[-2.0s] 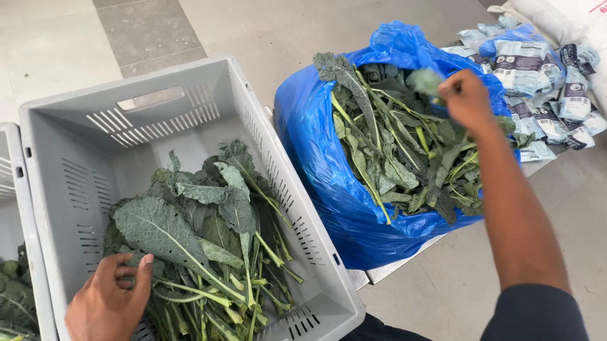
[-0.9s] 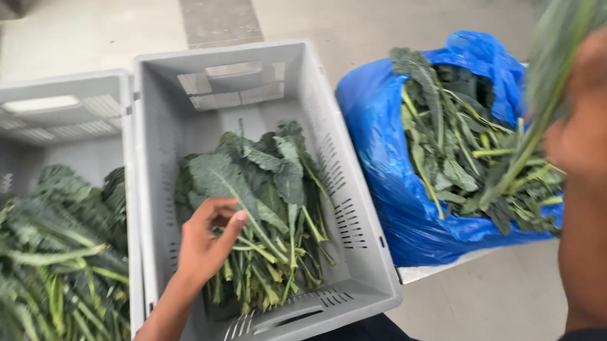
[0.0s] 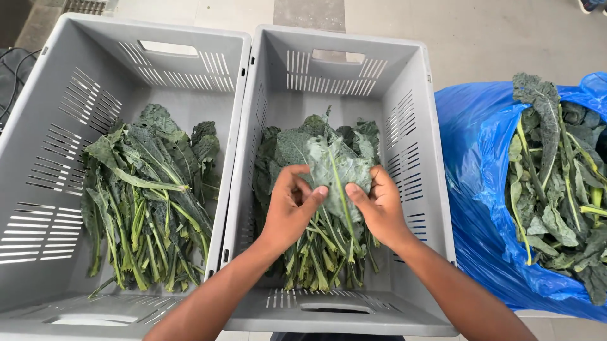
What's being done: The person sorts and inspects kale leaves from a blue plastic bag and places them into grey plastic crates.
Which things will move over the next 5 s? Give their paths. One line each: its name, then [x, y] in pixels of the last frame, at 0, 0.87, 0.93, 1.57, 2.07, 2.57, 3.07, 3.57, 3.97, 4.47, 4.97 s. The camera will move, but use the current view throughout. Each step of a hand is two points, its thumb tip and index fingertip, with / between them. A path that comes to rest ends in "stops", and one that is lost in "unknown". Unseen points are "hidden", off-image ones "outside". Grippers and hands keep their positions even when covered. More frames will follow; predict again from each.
broad kale leaf with holes: [338, 175] [346, 189] [353, 180] [350, 183] [347, 181] [332, 184] [160, 145] [151, 167] stops
dark curled kale leaf: [547, 114] [547, 114] [547, 114] [547, 114] [547, 114] [547, 114] [547, 114] [547, 114] [547, 114] [547, 114] [562, 121]
left hand: [324, 193]/[310, 175] [351, 221]/[344, 204] [351, 217]/[345, 198] [345, 212]/[313, 152] [337, 201]/[328, 194] [291, 164]/[321, 175] [344, 215]/[333, 188] [336, 236]/[328, 209] [312, 242]/[307, 208] [283, 238]/[276, 210] [289, 214]/[281, 204]
right hand: [350, 188]/[351, 178] [350, 193]/[345, 175] [358, 182]/[352, 171] [363, 176]/[357, 172] [358, 187]/[358, 178] [352, 174]/[351, 150] [198, 117]/[221, 79] [443, 150]/[447, 146] [590, 219]/[603, 212] [556, 206]/[567, 200] [548, 145]/[550, 141]

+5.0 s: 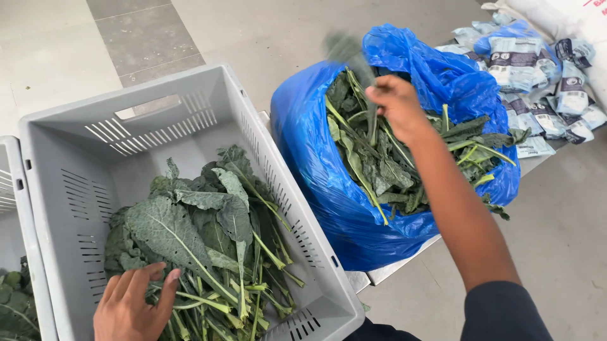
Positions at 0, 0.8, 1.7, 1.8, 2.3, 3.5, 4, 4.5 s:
dark curled kale leaf: [358, 71] [200, 226] [220, 218] [221, 217] [227, 211] [263, 182] stops
small light green kale leaf: hidden hidden hidden hidden hidden [370, 162] [382, 149] [257, 261]
left hand: [173, 273]/[158, 269] [225, 259]/[213, 263] [210, 255]/[188, 240] [213, 257]/[193, 235] [211, 256]/[171, 228] [223, 284]/[215, 265] [219, 285]/[211, 267] [245, 290]/[247, 273]
right hand: [370, 91]/[371, 87] [227, 247]/[236, 243] [237, 222]/[237, 215] [236, 223]/[239, 218] [239, 218]/[243, 212] [352, 164]/[354, 154] [392, 159]/[392, 136] [274, 252]/[276, 254]

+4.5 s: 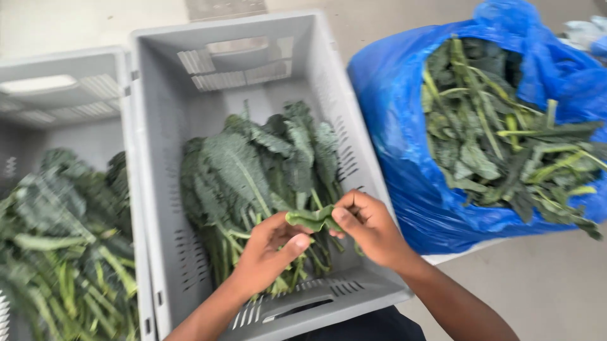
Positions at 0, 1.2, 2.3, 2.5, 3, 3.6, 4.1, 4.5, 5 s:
small light green kale leaf: [315, 219] [306, 225] [336, 164] [336, 164] [336, 164] [336, 164] [336, 164] [336, 164] hidden
bunch of kale leaves: hidden [470, 126] [488, 116] [491, 113] [492, 112] [498, 110] [507, 100] [503, 101] [485, 103]
left hand: [305, 241]/[307, 226] [288, 206]/[296, 209] [274, 216]/[272, 209] [274, 217]/[271, 210] [303, 232]/[303, 222] [234, 201]/[228, 200] [240, 213]/[232, 213] [242, 213]/[233, 211] [449, 207]/[454, 167]
right hand: [339, 213]/[337, 216] [314, 243]/[310, 220] [432, 161]/[464, 116] [424, 160]/[465, 114] [446, 152]/[467, 113] [469, 154]/[472, 113] [481, 144]/[506, 93] [467, 150]/[506, 97] [440, 149]/[485, 93]

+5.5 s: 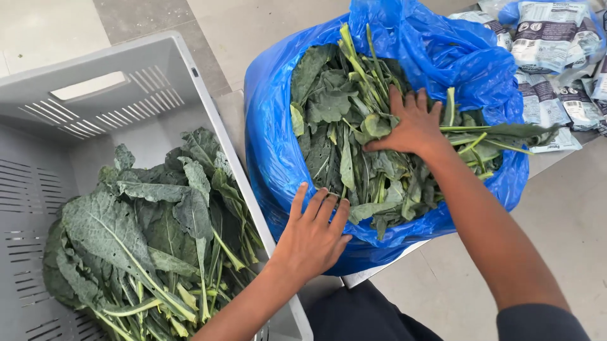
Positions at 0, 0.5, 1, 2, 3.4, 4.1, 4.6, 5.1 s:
bunch of kale leaves: [377, 109] [368, 110] [362, 109] [441, 107] [465, 75] [526, 74] [568, 13] outside
left hand: [346, 239]/[344, 202] [345, 237]/[343, 202] [341, 233]/[343, 199] [360, 244]/[354, 203] [361, 238]/[355, 219] [361, 238]/[358, 220] [353, 235]/[357, 217] [354, 238]/[358, 219]
right hand: [371, 154]/[396, 86] [365, 147]/[384, 94] [371, 146]/[382, 107] [424, 132]/[433, 97] [471, 75]/[485, 34] [554, 30]/outside [577, 114]/[588, 66] outside

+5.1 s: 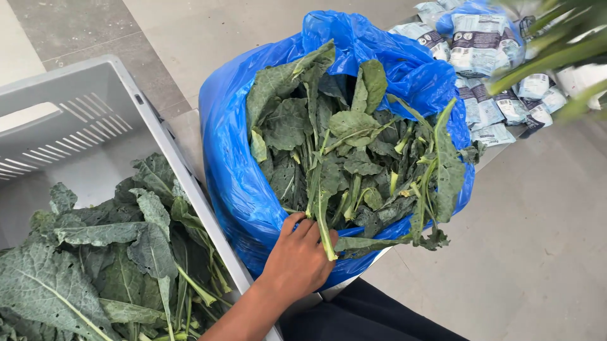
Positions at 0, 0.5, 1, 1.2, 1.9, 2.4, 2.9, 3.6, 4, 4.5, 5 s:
bunch of kale leaves: [564, 47] [348, 150] [351, 145] [344, 151] [363, 146] stops
oval kale leaf with pale midrib: hidden hidden hidden hidden [319, 174] [319, 174] [319, 174] [319, 174] [319, 174] [321, 195] [312, 234]
small yellowish kale leaf: hidden hidden hidden hidden [329, 147] [329, 147] [329, 147] [329, 147] [329, 147] [320, 161] [337, 174]
left hand: [329, 255]/[331, 236] [329, 260]/[327, 237] [330, 256]/[326, 231] [341, 253]/[333, 226] [324, 276]/[335, 207] [324, 246]/[316, 186] [327, 245]/[310, 182] [337, 249]/[313, 188] [317, 219]/[306, 196] [320, 236]/[299, 200] [311, 262]/[322, 241]
right hand: [552, 83]/[539, 18] [335, 188]/[311, 158] [359, 177]/[327, 153] [362, 208]/[322, 159] [417, 223]/[447, 196] [470, 191]/[445, 171] [456, 200]/[434, 183] [441, 201]/[424, 191] [448, 190]/[455, 178] [346, 179]/[344, 166] [327, 237]/[340, 203]

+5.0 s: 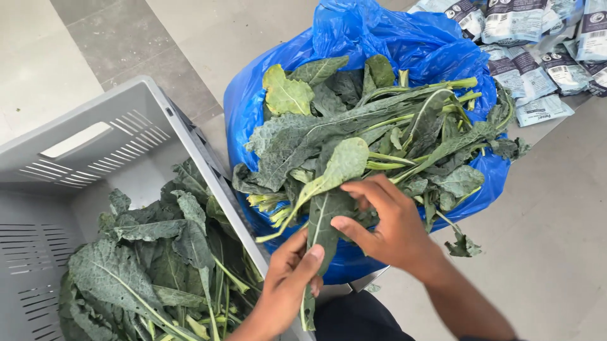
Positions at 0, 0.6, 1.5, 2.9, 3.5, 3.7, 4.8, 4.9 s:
oval kale leaf with pale midrib: [324, 223] [353, 228] [193, 289] [150, 264] [127, 252] stops
small yellowish kale leaf: [341, 164] [359, 201] [322, 178] [322, 178] [343, 173] [258, 260] [148, 311] [147, 303]
left hand: [320, 248]/[332, 228] [299, 314]/[306, 290] [156, 320]/[179, 291] [143, 297]/[126, 294] [171, 319]/[149, 305] outside/[150, 326] [173, 333]/[175, 312] [177, 309]/[186, 303]
right hand: [333, 224]/[344, 191] [361, 220]/[371, 204] [202, 290]/[205, 268] [189, 291]/[194, 265] [358, 178]/[369, 169] [263, 273]/[280, 261] outside outside

